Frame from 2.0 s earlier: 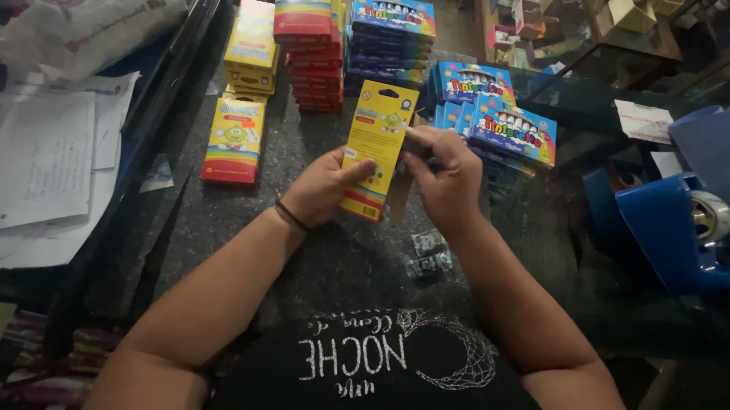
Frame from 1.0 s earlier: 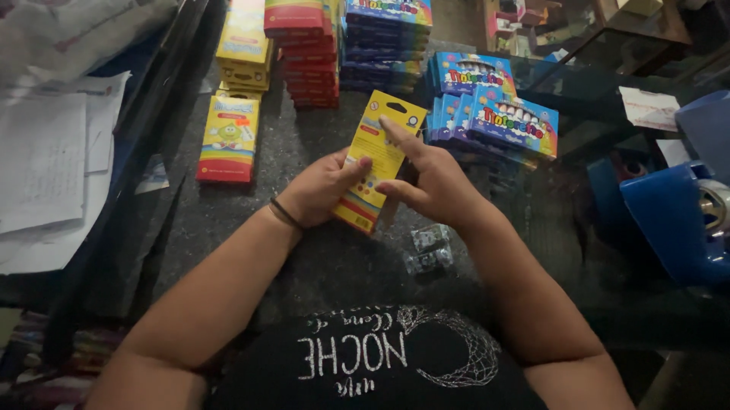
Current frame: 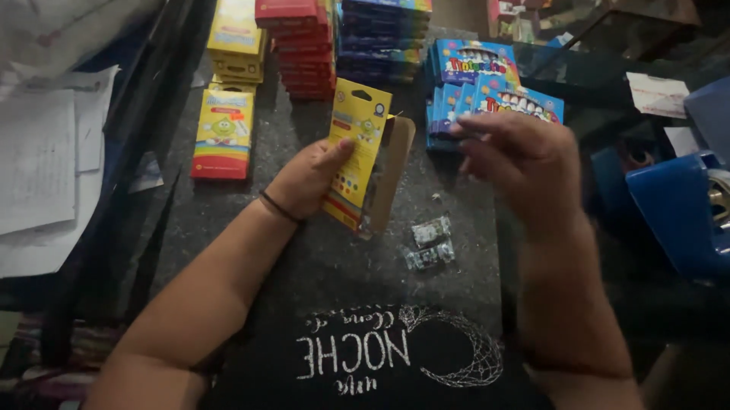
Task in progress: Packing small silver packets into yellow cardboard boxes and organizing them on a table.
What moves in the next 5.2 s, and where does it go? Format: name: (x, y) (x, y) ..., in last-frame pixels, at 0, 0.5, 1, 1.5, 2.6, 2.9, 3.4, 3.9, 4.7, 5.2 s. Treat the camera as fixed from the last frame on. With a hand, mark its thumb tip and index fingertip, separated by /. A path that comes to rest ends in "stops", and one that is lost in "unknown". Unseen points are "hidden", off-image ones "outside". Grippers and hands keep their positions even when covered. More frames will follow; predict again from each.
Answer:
yellow cardboard box with red base: (360, 156) (359, 151) (357, 153) (355, 151) (368, 149) (368, 152) (371, 163) (373, 170) (372, 168) (346, 141)
small silver packets: (430, 244) (425, 250) (422, 255) (422, 271) (410, 120) (405, 134) (409, 135) hidden hidden hidden
left hand: (359, 131)/(370, 160) (356, 125)/(369, 161) (352, 130)/(367, 160) (345, 133)/(371, 141) (379, 144)/(381, 147) (379, 144)/(383, 149) (372, 147)/(376, 160) (372, 148)/(366, 116) (365, 147)/(362, 114) (335, 130)/(338, 109)
right hand: (465, 148)/(461, 119) (433, 247)/(431, 226) (438, 262)/(431, 245) (437, 281)/(435, 270) (413, 133)/(420, 116) (393, 145)/(404, 134) (401, 148)/(413, 128) (404, 148)/(408, 132) (400, 148)/(400, 143) (368, 180)/(401, 133)

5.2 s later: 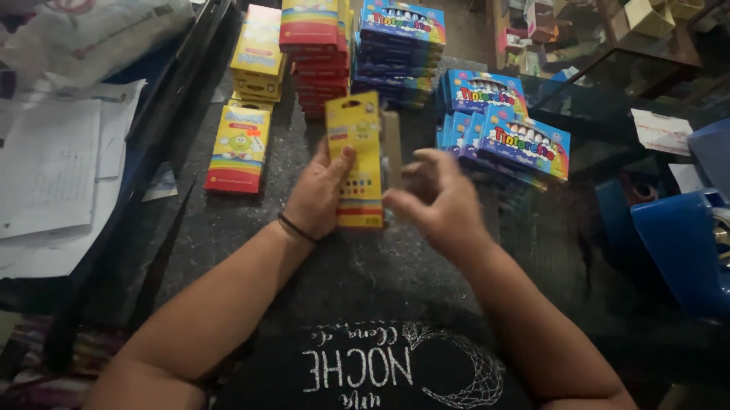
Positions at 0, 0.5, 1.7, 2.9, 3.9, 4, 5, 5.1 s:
yellow cardboard box with red base: (357, 162) (369, 148) (369, 165) (367, 172) stops
left hand: (347, 150)/(351, 131) (336, 139)/(310, 112) (348, 146)/(341, 141) (345, 153)/(348, 143) (346, 152)/(347, 142) (347, 153)/(347, 143) (346, 159)/(345, 147) (348, 162)/(345, 146)
right hand: (377, 200)/(410, 156) (415, 168)/(439, 141) (416, 164)/(426, 154) (408, 170)/(406, 158) (412, 170)/(409, 157) (413, 170)/(409, 157) (415, 176)/(407, 165) (413, 177)/(407, 165)

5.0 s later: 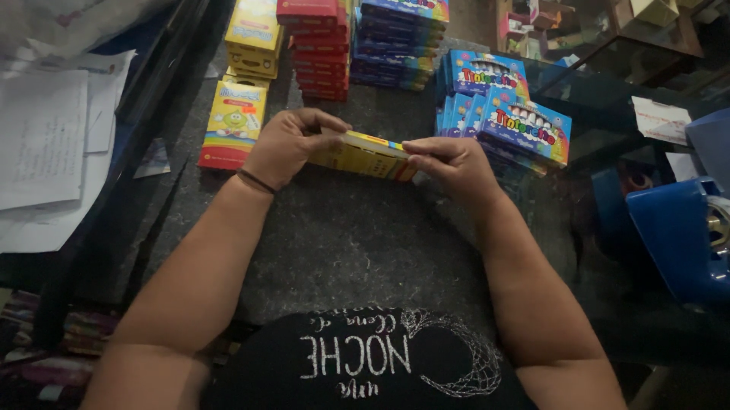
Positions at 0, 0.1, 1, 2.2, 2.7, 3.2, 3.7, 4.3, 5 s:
yellow cardboard box with red base: (367, 156) (366, 156) (362, 154) (358, 153) (366, 155) (366, 155) (366, 156) (364, 155) (357, 138)
left hand: (344, 139)/(343, 127) (345, 143)/(343, 126) (334, 136)/(346, 131) (339, 140)/(345, 136) (349, 155)/(346, 147) (345, 156)/(334, 146) (344, 157)/(326, 146) (340, 151)/(326, 142) (367, 154)/(375, 176)
right hand: (413, 158)/(406, 147) (412, 159)/(406, 147) (404, 163)/(405, 148) (390, 159)/(388, 153) (390, 159)/(389, 155) (395, 162)/(404, 156) (393, 165)/(403, 161) (394, 161)/(406, 159) (384, 171)/(388, 174)

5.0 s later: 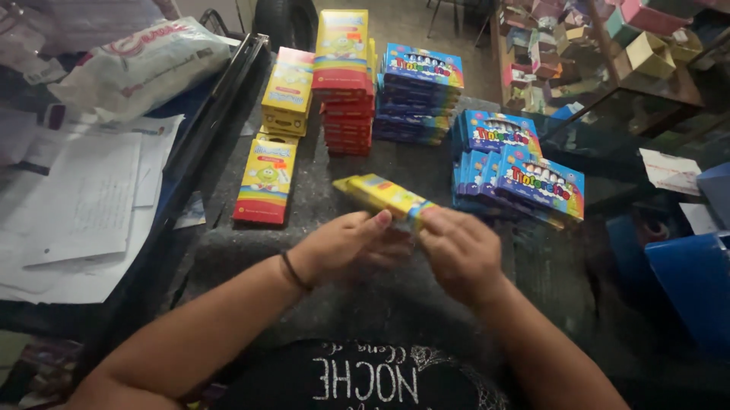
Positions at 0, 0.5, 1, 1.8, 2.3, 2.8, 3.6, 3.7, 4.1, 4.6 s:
yellow cardboard box with red base: (386, 199) (377, 189) (396, 218) (392, 218) (383, 208) (271, 177) (275, 165) (280, 172) (380, 193) (414, 158)
yellow cardboard box with red base: (267, 179) (267, 179) (267, 179) (267, 179) (267, 179) hidden hidden hidden (370, 230) hidden
left hand: (394, 214)/(399, 232) (374, 201)/(381, 201) (392, 230)/(389, 223) (391, 231)/(383, 222) (383, 230)/(364, 221) (268, 187)/(254, 184) (292, 194)/(243, 155) (290, 192)/(249, 163) (393, 224)/(358, 198) (418, 181)/(384, 149)
right hand: (413, 234)/(416, 236) (396, 249)/(400, 232) (398, 239)/(402, 224) (391, 248)/(396, 224) (402, 243)/(404, 217) (409, 230)/(406, 210) (393, 240)/(391, 221) (394, 240)/(392, 221) (395, 242)/(394, 223) (396, 230)/(416, 186)

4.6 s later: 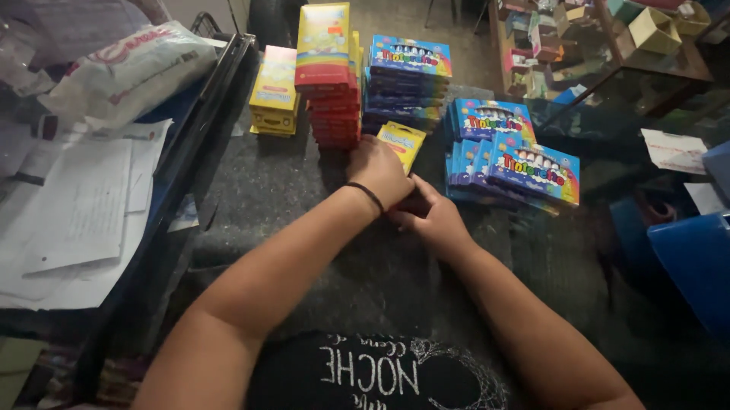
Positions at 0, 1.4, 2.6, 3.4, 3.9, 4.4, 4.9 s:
yellow cardboard box with red base: (398, 149) (388, 167) (382, 166) stops
left hand: (404, 172)/(368, 141) (373, 208)/(365, 167) (367, 205)/(360, 179) (367, 206)/(361, 174) (367, 210)/(358, 176) (364, 198)/(362, 172) (365, 211)/(359, 163)
right hand: (379, 222)/(400, 176) (399, 219)/(415, 178) (400, 219)/(411, 180) stops

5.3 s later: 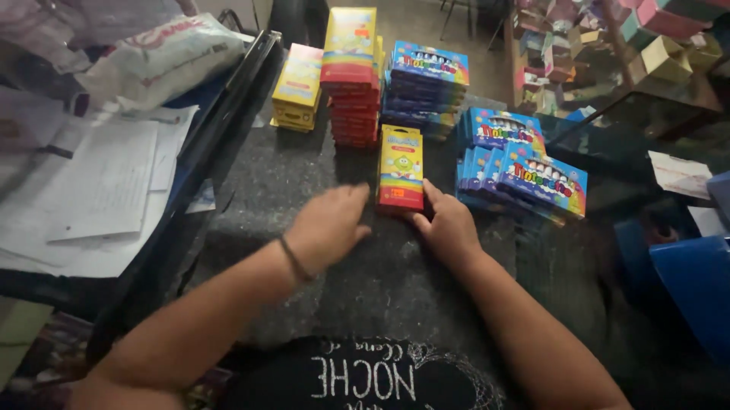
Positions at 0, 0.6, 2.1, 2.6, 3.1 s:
left hand: (364, 234)/(365, 190) (366, 339)/(378, 277) (336, 188)/(362, 148) (375, 234)/(365, 154) (303, 184)/(385, 154)
right hand: (411, 218)/(424, 179) (407, 217)/(424, 179) (547, 235)/(494, 170) (499, 272)/(504, 177) (592, 241)/(489, 191)

